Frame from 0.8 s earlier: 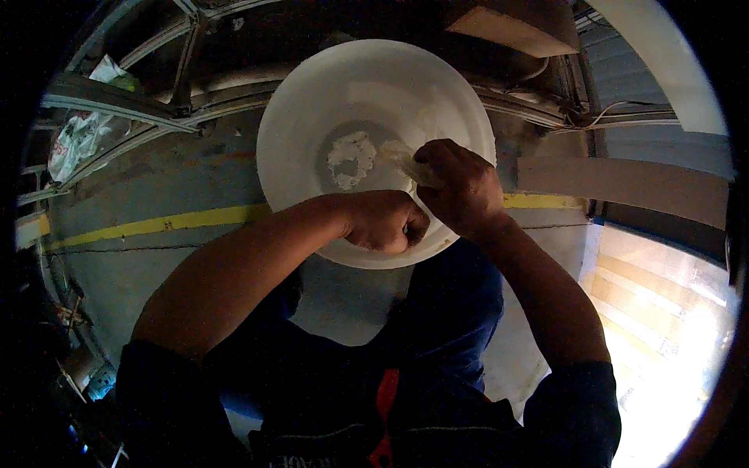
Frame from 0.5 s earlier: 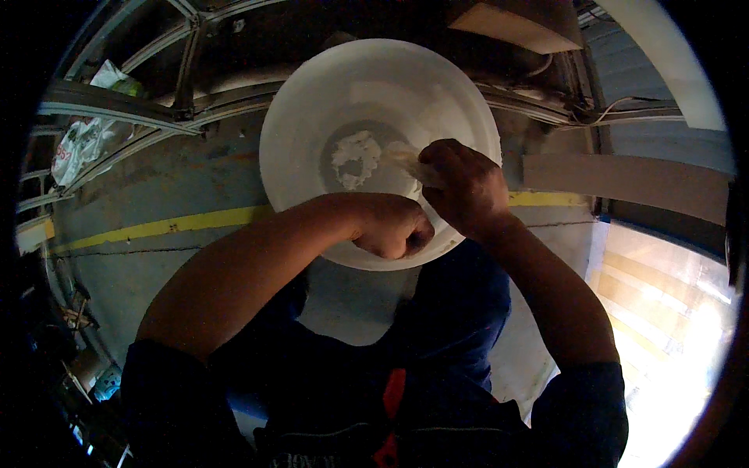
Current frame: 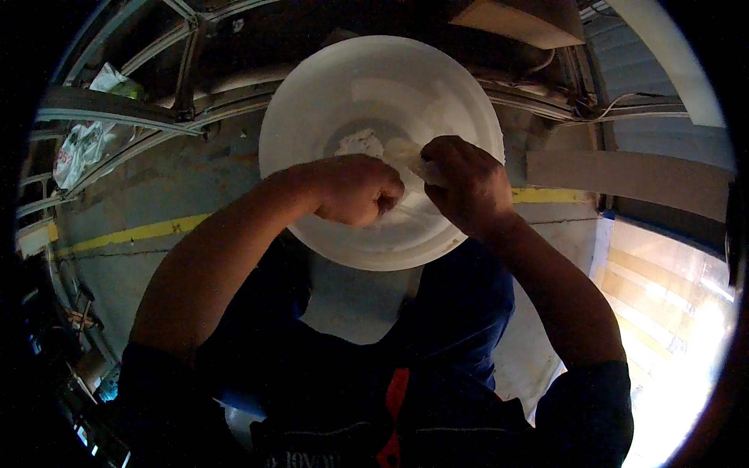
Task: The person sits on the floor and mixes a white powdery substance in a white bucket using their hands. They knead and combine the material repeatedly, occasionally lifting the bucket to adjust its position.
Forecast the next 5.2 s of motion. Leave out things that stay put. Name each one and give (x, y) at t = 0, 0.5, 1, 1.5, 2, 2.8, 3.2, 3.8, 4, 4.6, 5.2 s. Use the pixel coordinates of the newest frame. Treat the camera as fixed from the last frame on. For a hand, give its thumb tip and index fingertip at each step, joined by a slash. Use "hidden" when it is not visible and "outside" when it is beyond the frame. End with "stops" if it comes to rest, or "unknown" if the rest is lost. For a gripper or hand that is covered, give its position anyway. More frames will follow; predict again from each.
white plastic bucket: (382, 152) (382, 152) (382, 152) (382, 152) (382, 152) (389, 140) (385, 141) (400, 144) (403, 141) (383, 144) (391, 146)
crumpled translucent plastic wad: (414, 163) (423, 159) (419, 170) (422, 179) (435, 199) (424, 203) (422, 201) hidden hidden hidden (419, 206)
left hand: (372, 208)/(378, 206) (386, 152)/(382, 151) (412, 166)/(418, 130) (427, 207)/(424, 139) (439, 247)/(431, 189) (432, 253)/(423, 211) (432, 256)/(429, 215) (441, 250)/(435, 217) (440, 247)/(432, 215) (433, 257)/(426, 222) (436, 264)/(425, 219)
right hand: (431, 181)/(427, 153) (424, 178)/(431, 146) (429, 185)/(433, 158) (426, 197)/(427, 169) (492, 148)/(494, 137) (486, 136)/(479, 141) (491, 134)/(487, 146) (500, 149)/(496, 156) (515, 146)/(506, 154) (496, 161)/(494, 174) (521, 182)/(514, 181)

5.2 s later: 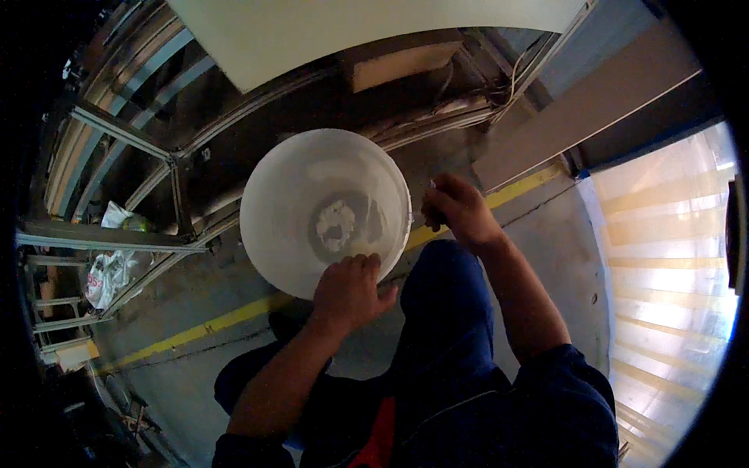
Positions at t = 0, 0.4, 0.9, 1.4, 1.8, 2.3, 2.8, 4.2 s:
left hand: (394, 288)/(374, 257) (392, 289)/(373, 262) (395, 295)/(375, 266) (398, 294)/(377, 270) (397, 293)/(377, 271) (396, 294)/(375, 271) (394, 295)/(374, 270) (380, 279)/(376, 268)
right hand: (427, 194)/(424, 196) (419, 228)/(414, 225) (411, 226)/(422, 219) (419, 233)/(425, 232) (421, 247)/(430, 239) (418, 237)/(411, 226) (422, 259)/(420, 252) (403, 266)/(411, 260)

